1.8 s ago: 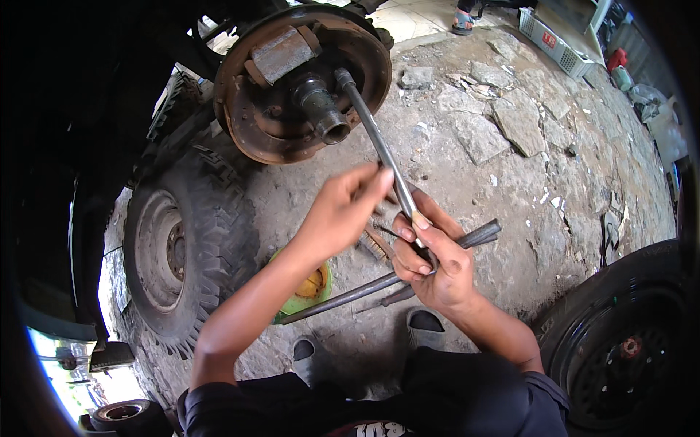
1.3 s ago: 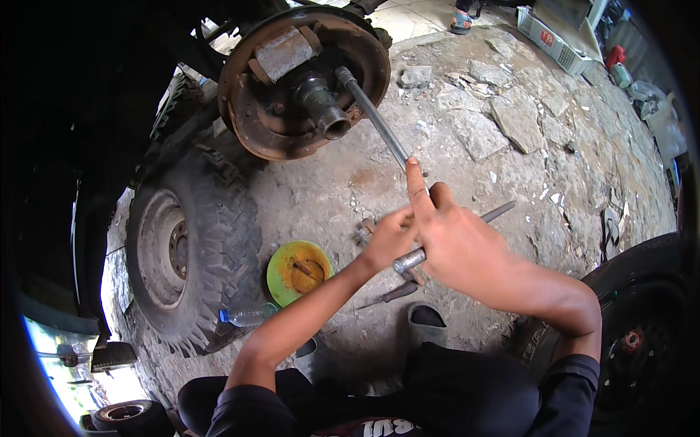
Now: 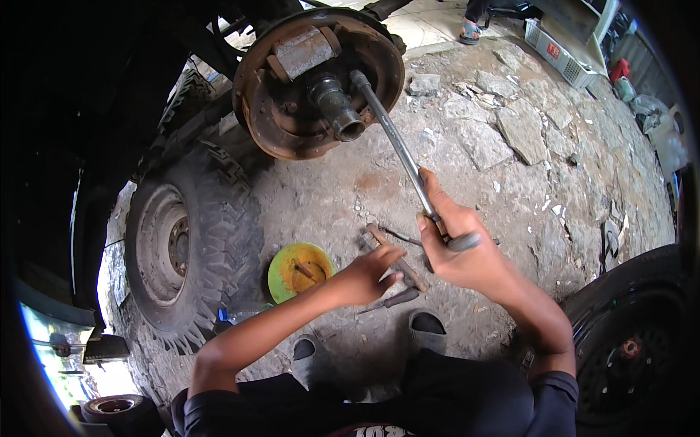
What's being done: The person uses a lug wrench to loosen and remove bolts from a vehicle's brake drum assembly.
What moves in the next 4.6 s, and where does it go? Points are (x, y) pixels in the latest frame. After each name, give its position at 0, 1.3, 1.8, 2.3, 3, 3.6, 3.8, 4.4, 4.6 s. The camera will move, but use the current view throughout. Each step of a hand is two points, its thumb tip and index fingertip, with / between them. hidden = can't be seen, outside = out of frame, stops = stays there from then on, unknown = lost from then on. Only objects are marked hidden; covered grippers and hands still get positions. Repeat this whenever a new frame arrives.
long steel socket wrench: (405, 158) (419, 154) (412, 173) (415, 164) (414, 164) (407, 152) (415, 167) (416, 160) (411, 157)
steel handle bar: (459, 244) (439, 256) (460, 285) (436, 263) (412, 274) (464, 236) (455, 278) (436, 257) (442, 249)
left hand: (402, 272)/(401, 253) (395, 213)/(405, 225) (386, 158)/(410, 158) (396, 132)/(412, 138) (399, 131)/(409, 142) (399, 132)/(413, 139) (407, 146)/(421, 154) (403, 135)/(411, 141) (398, 135)/(409, 135)
right hand: (430, 225)/(426, 174) (440, 208)/(431, 173) (447, 258)/(447, 191) (441, 218)/(431, 186) (453, 211)/(427, 185) (436, 238)/(435, 176) (444, 256)/(449, 195) (441, 208)/(429, 178) (427, 214)/(425, 174)

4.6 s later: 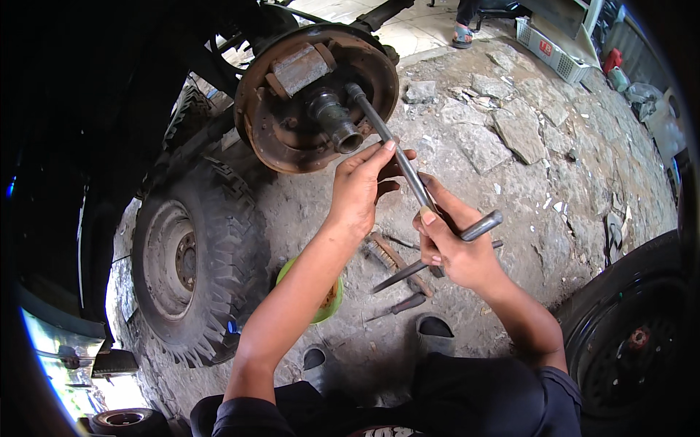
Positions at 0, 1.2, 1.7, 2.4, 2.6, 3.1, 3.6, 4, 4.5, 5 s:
long steel socket wrench: (405, 164) (408, 174) (410, 162) (408, 178) (408, 169) (417, 165) (414, 160) (428, 188) (411, 170) (412, 171)
steel handle bar: (441, 253) (421, 276) (453, 251) (447, 269) (442, 266) (435, 273) (458, 243) (474, 283) (445, 264) (427, 271)
left hand: (391, 143)/(402, 142) (398, 152)/(405, 161) (403, 144)/(412, 153) (401, 155)/(410, 169) (401, 144)/(410, 158) (404, 146)/(415, 157) (403, 143)/(418, 154) (420, 170)/(428, 183) (404, 158)/(410, 168) (406, 157)/(407, 165)
right hand: (424, 219)/(420, 180) (440, 224)/(423, 193) (431, 224)/(431, 177) (430, 239)/(426, 199) (429, 228)/(425, 189) (455, 215)/(435, 184) (436, 223)/(432, 176) (452, 262)/(451, 203) (437, 224)/(432, 192) (445, 222)/(428, 189)

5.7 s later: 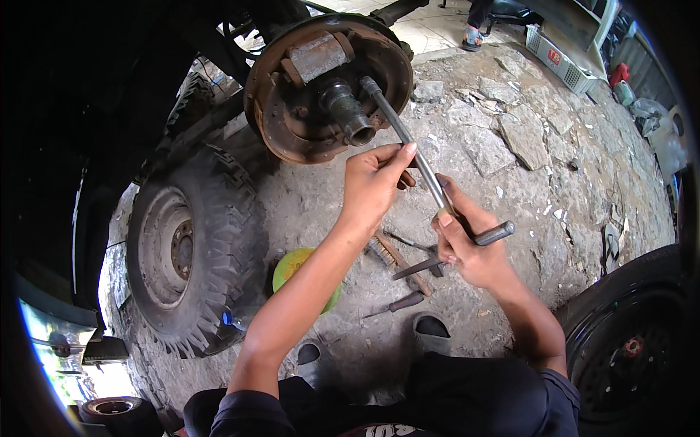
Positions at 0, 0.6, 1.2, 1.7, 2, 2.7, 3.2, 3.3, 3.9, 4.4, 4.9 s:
long steel socket wrench: (418, 160) (440, 177) (418, 159) (420, 162) (415, 154) (418, 159) (416, 154) (423, 147) (427, 169) (429, 168) (419, 164)
steel handle bar: (454, 255) (482, 289) (458, 262) (463, 259) (465, 250) (460, 262) (460, 254) (491, 226) (470, 264) (441, 270) (454, 259)
left hand: (413, 147)/(420, 156) (433, 163)/(446, 172) (416, 159)/(427, 162) (414, 148)/(426, 151) (414, 151)/(427, 152) (409, 149)/(424, 162) (411, 141)/(425, 148) (412, 139)/(428, 143) (412, 148)/(417, 138) (412, 143)/(418, 136) (403, 137)/(411, 136)
right hand: (442, 221)/(442, 182) (462, 260)/(466, 203) (443, 229)/(444, 193) (443, 240)/(443, 178) (447, 245)/(447, 182) (445, 229)/(444, 191) (448, 229)/(441, 171) (463, 235)/(446, 171) (452, 238)/(452, 197) (462, 218)/(443, 189) (439, 224)/(437, 186)

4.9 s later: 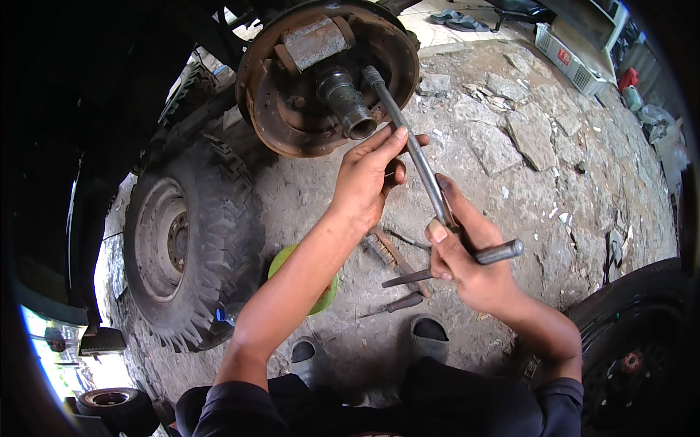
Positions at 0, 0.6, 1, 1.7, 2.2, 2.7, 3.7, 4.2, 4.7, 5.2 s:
long steel socket wrench: (420, 162) (431, 155) (429, 163) (421, 159) (429, 168) (424, 162) (438, 181) (423, 166) (423, 165) (425, 155)
steel handle bar: (454, 267) (512, 240) (461, 270) (443, 262) (478, 278) (454, 272) (476, 303) (436, 274) (415, 288) (506, 230)
left hand: (403, 132)/(412, 131) (418, 130)/(432, 132) (419, 146)/(430, 149) (408, 129)/(417, 134) (418, 143)/(429, 150) (413, 144)/(421, 147) (429, 161)/(441, 167) (417, 146)/(428, 151) (417, 143)/(424, 152) (414, 134)/(429, 147)
right hand: (439, 229)/(438, 186) (476, 252)/(464, 189) (450, 239)/(451, 196) (445, 216)/(439, 178) (460, 262)/(455, 198) (449, 230)/(448, 193) (458, 263)/(467, 206) (451, 231)/(445, 194) (464, 224)/(438, 188) (461, 240)/(454, 184)

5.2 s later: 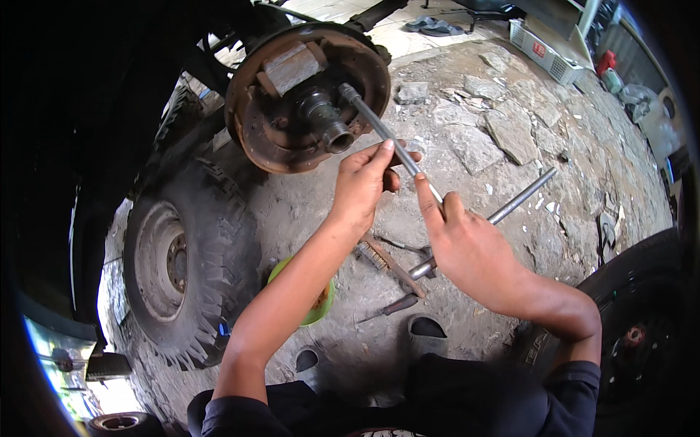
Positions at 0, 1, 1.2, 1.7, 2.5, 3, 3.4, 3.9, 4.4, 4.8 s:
long steel socket wrench: (406, 161) (408, 172) (406, 173) (428, 172) (410, 171) (402, 159) (410, 177) (410, 172) (412, 174) (412, 154)
steel handle bar: (488, 223) (406, 291) (399, 283) (471, 267) (419, 276) (461, 232) (453, 281) (427, 272) (408, 277) (493, 220)
left hand: (394, 142)/(410, 153) (398, 152)/(404, 161) (394, 150)/(401, 159) (413, 160)/(422, 164) (391, 152)/(401, 157) (389, 143)/(402, 148) (401, 157)/(413, 164) (398, 148)/(405, 156) (401, 149)/(407, 155) (397, 140)/(410, 147)
right hand: (446, 236)/(434, 185) (451, 217)/(425, 188) (442, 216)/(421, 185) (453, 238)/(450, 188) (446, 220)/(427, 190) (438, 230)/(427, 183) (438, 257)/(438, 205) (439, 223)/(428, 192) (447, 223)/(425, 192) (459, 229)/(439, 178)

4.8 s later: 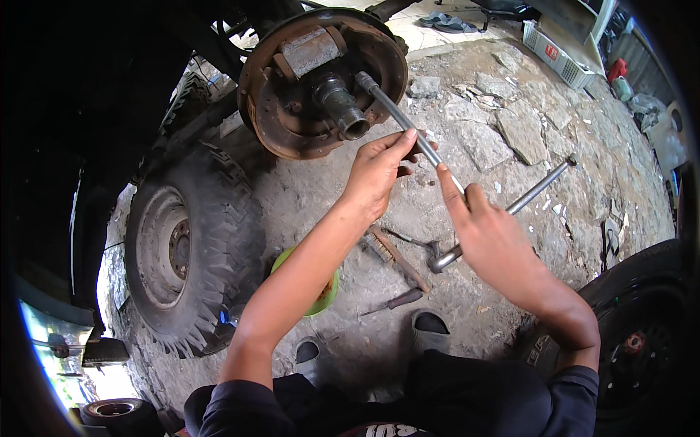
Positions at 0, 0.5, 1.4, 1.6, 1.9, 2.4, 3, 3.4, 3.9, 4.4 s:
long steel socket wrench: (423, 146) (416, 176) (413, 166) (418, 163) (413, 152) (412, 152) (417, 136) (409, 154) (411, 158) (417, 150)
steel handle bar: (507, 213) (477, 236) (514, 218) stops
left hand: (409, 131)/(422, 140) (408, 150)/(424, 162) (411, 153)/(424, 155) (410, 144)/(422, 149) (415, 140)/(423, 148) (409, 140)/(424, 145) (413, 119)/(424, 127) (387, 119)/(410, 134) (384, 116)/(404, 129) (387, 112)/(410, 122)
right hand: (468, 224)/(450, 172) (449, 268)/(445, 210) (446, 222)/(430, 241) (455, 210)/(435, 233) (460, 204)/(440, 227) (455, 203)/(441, 229) (456, 177)/(447, 201) (445, 174)/(427, 210) (438, 173)/(428, 201) (446, 157)/(434, 193)

